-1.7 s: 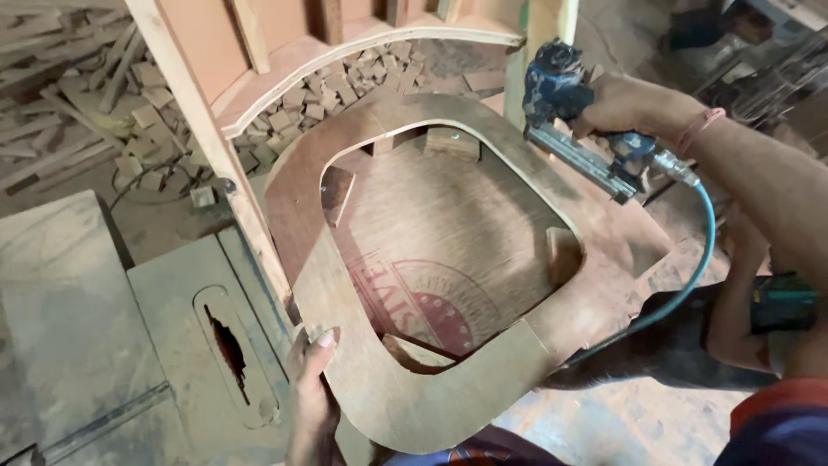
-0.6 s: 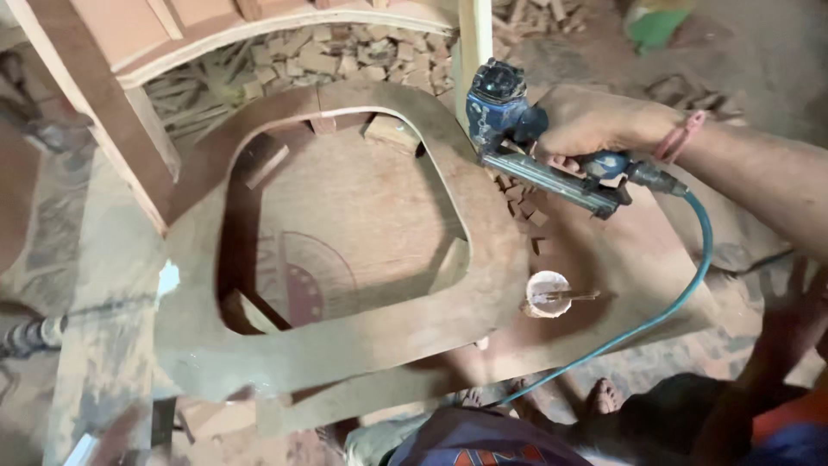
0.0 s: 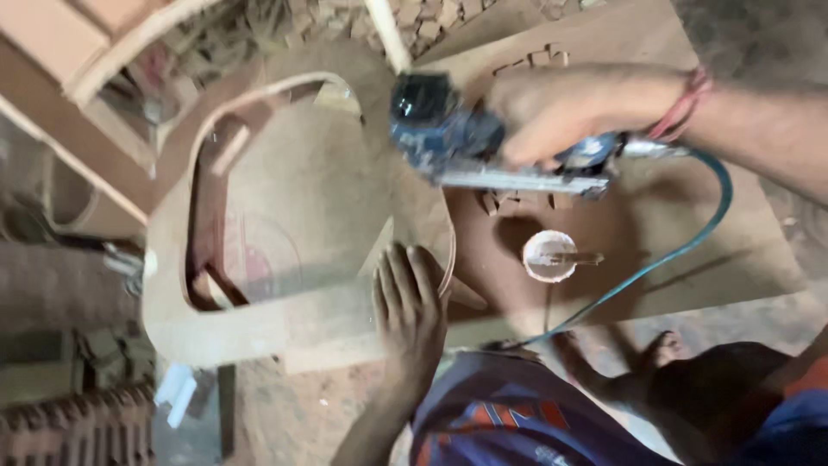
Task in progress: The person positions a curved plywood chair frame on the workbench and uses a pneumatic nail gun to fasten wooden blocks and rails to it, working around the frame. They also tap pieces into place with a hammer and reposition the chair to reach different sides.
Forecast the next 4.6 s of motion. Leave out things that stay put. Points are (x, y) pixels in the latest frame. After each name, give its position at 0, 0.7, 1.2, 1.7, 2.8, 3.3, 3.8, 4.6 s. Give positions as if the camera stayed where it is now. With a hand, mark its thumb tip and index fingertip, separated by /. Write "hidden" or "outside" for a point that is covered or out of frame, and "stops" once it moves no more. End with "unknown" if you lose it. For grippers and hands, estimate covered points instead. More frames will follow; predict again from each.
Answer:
blue pneumatic nail gun: (472, 140) (469, 165) (460, 154) (449, 182) (476, 216) (471, 220) (496, 203) (473, 235)
left hand: (439, 280)/(409, 247) (424, 282)/(398, 251) (417, 281)/(396, 251) (425, 311)/(372, 272) (373, 311)/(356, 292) (379, 312)/(361, 294) (345, 347)/(282, 316) (286, 344)/(254, 323)
right hand: (515, 160)/(518, 154) (515, 176)/(518, 163) (508, 173)/(513, 156) (496, 204)/(511, 187) (528, 247)/(531, 235) (521, 248)/(520, 234) (540, 236)/(533, 216) (470, 293)/(480, 250)

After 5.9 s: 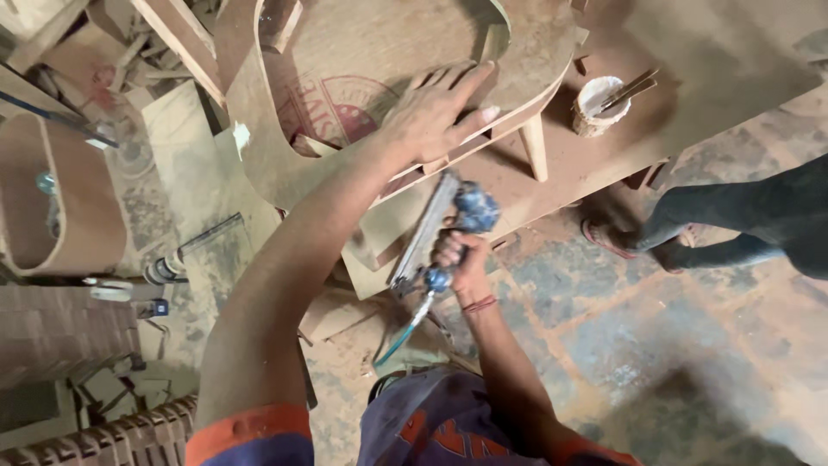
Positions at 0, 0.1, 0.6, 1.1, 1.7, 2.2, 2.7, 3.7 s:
blue pneumatic nail gun: (449, 230) (434, 234) (440, 240) (449, 256) (463, 260) (431, 235) (425, 232) (435, 237)
left hand: (491, 114)/(486, 62) (487, 115)/(484, 63) (476, 100)/(470, 58) (475, 133)/(456, 68) (449, 168)/(453, 86) (456, 95)/(426, 47) (456, 96)/(422, 44) (454, 124)/(425, 72)
right hand: (459, 226)/(451, 219) (442, 229)/(434, 221) (447, 238)/(447, 244) (457, 251)/(450, 246) (468, 255)/(457, 243) (437, 230)/(431, 220) (432, 227)/(426, 218) (441, 230)/(437, 229)

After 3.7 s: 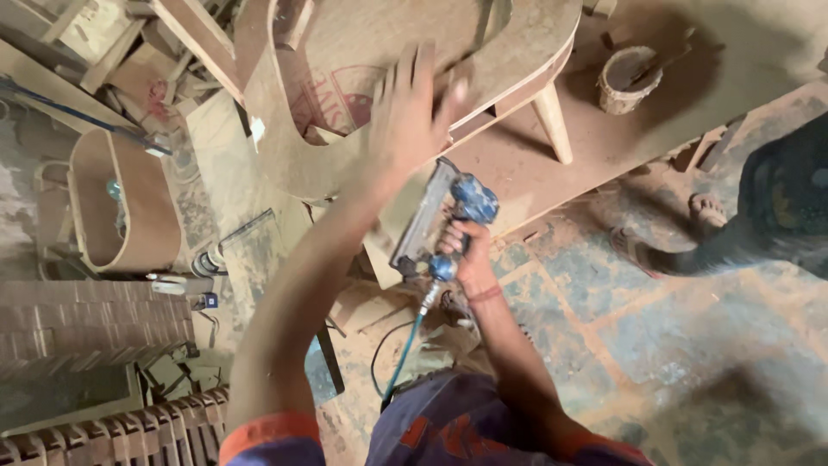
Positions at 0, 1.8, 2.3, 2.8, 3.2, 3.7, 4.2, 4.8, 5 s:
blue pneumatic nail gun: (450, 220) (477, 234) (493, 244) (507, 243) (514, 245) (517, 239) (506, 242) (510, 248) (519, 260)
right hand: (457, 213)/(453, 212) (482, 228)/(467, 216) (497, 237)/(484, 224) (513, 235)/(503, 222) (521, 238)/(508, 222) (524, 233)/(512, 220) (514, 236)/(505, 227) (519, 245)/(505, 232) (528, 259)/(515, 241)

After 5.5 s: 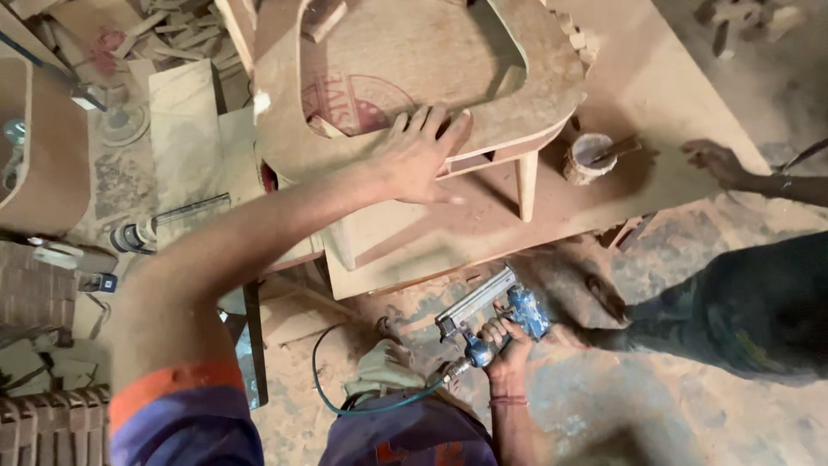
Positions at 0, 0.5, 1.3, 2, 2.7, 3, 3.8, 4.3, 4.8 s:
blue pneumatic nail gun: (495, 315) (481, 319) (473, 322) (466, 297) (465, 260) (443, 218) (432, 211) stops
left hand: (453, 190)/(457, 110) (435, 189)/(463, 116) (427, 241)/(444, 226) (397, 219)/(403, 199) (409, 247)/(411, 204) (384, 313)/(379, 287) (433, 384)/(435, 364) (456, 393)/(464, 377) (472, 381)/(474, 365)
right hand: (506, 315)/(496, 295) (504, 317)/(495, 296) (499, 311)/(488, 296) (488, 290)/(476, 273) (465, 247)/(455, 256) (434, 199)/(424, 203) (559, 338)/(549, 342) (536, 403)/(514, 413) (550, 408)/(524, 406)

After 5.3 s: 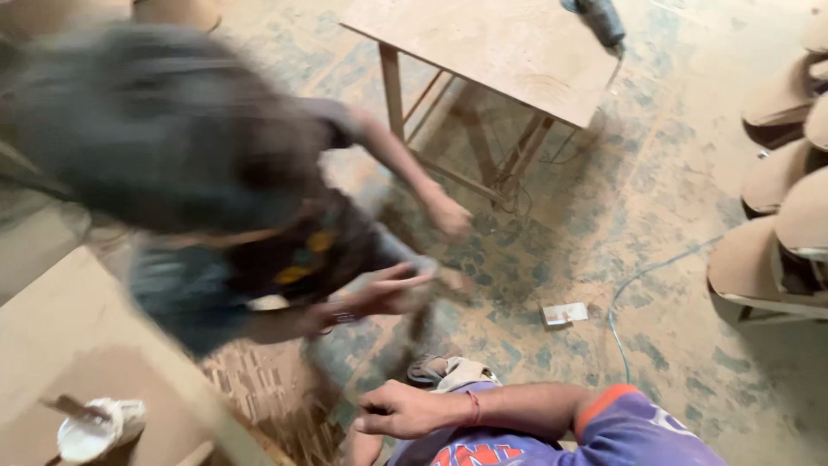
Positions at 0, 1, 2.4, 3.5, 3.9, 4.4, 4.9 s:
left hand: (381, 407)/(367, 411) outside outside outside outside unknown
right hand: (359, 425)/(376, 422) outside outside outside outside outside outside

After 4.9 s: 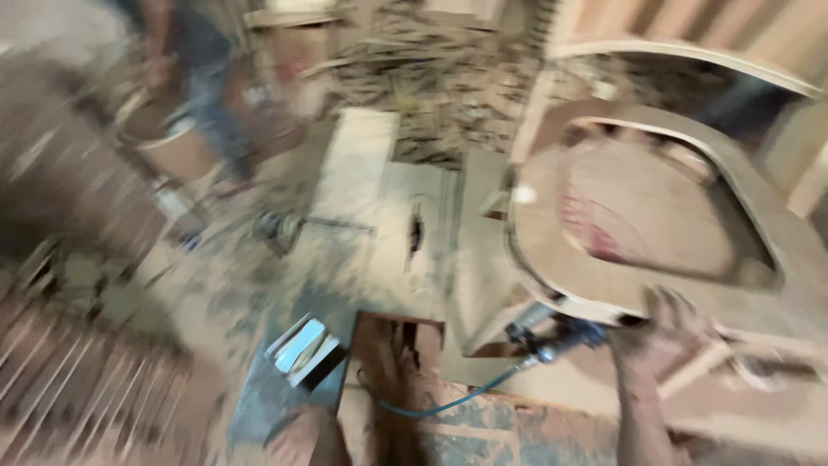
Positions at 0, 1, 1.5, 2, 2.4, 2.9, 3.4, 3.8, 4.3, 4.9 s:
wooden-handled hammer: hidden (175, 169) (309, 260) outside outside outside outside outside outside outside
left hand: (266, 403)/(233, 465) (256, 405)/(228, 465) (260, 401)/(229, 452) (415, 402)/(378, 369) (705, 395)/(716, 335) (704, 329)/(717, 305) (708, 333)/(718, 308) (708, 334)/(717, 309) (709, 338)/(720, 311) (689, 332)/(708, 304)
right hand: (613, 298)/(649, 292) (278, 306)/(285, 281) (245, 296)/(247, 300) outside/(663, 446) outside outside outside outside outside outside

